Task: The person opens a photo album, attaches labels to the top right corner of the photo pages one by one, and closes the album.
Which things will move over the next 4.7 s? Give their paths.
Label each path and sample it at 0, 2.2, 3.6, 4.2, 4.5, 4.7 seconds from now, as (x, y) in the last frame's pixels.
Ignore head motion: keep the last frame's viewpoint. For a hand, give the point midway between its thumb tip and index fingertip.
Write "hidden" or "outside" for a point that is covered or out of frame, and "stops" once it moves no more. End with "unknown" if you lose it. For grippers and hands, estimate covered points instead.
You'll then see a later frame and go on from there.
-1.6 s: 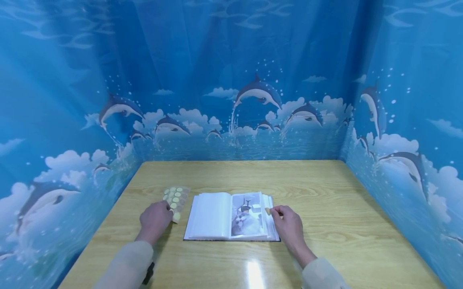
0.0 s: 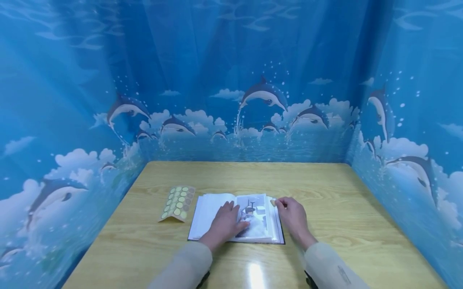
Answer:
right hand: (276, 203) (257, 202) (255, 209) stops

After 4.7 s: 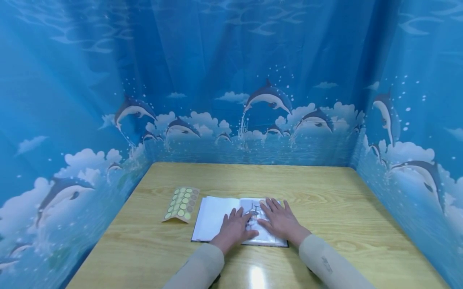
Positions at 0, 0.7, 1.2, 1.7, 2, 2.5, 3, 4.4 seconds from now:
right hand: (259, 212) (261, 208) (262, 208) (271, 212) (275, 215) stops

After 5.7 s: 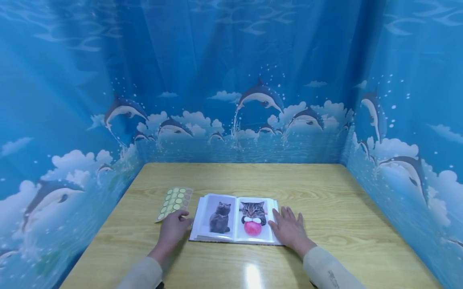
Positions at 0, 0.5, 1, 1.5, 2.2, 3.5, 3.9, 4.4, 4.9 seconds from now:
sheet of round yellow stickers: (175, 204) (178, 202) (179, 199) (194, 186) (240, 197) (245, 197) (247, 195) (249, 198) (244, 198)
left hand: (188, 217) (174, 206) (173, 205) (187, 190) (228, 199) (223, 196) (230, 202) (233, 203) (235, 202)

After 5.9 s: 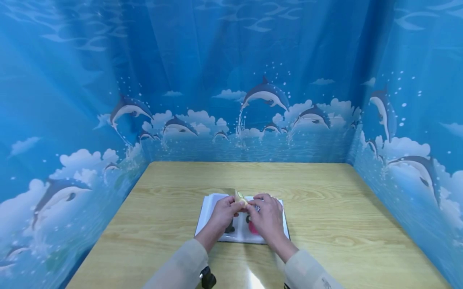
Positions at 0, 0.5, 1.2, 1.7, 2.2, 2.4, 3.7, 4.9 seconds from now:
sheet of round yellow stickers: (245, 200) (245, 200) (244, 200) (244, 200) (245, 200) (244, 200) (212, 192) (186, 203)
left hand: (244, 202) (244, 203) (243, 205) (242, 206) (240, 205) (239, 205) (203, 192) (169, 202)
right hand: (246, 205) (248, 205) (245, 207) (246, 207) (247, 206) (248, 206) (258, 201) (262, 203)

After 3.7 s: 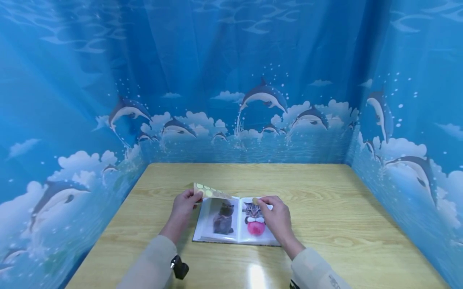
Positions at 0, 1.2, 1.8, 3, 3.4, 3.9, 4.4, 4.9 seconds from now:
sheet of round yellow stickers: (211, 193) (184, 204) (189, 203) stops
round yellow sticker: (255, 201) (258, 203) (255, 204) (242, 195) (239, 196) (234, 198) hidden hidden
left hand: (201, 193) (168, 203) (215, 205) (222, 223) stops
right hand: (257, 201) (260, 204) (258, 204) (243, 195) (238, 196) (235, 199) (233, 206) (229, 210)

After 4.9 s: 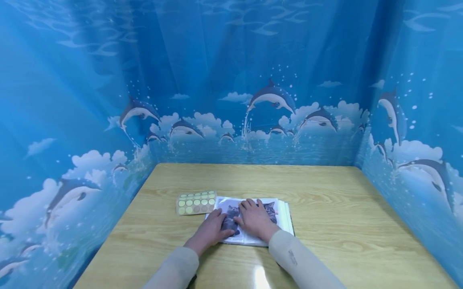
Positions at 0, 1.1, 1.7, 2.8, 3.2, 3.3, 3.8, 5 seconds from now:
right hand: (236, 211) (234, 212) (237, 212) (235, 208) (233, 210) (234, 211) (240, 212) (265, 222)

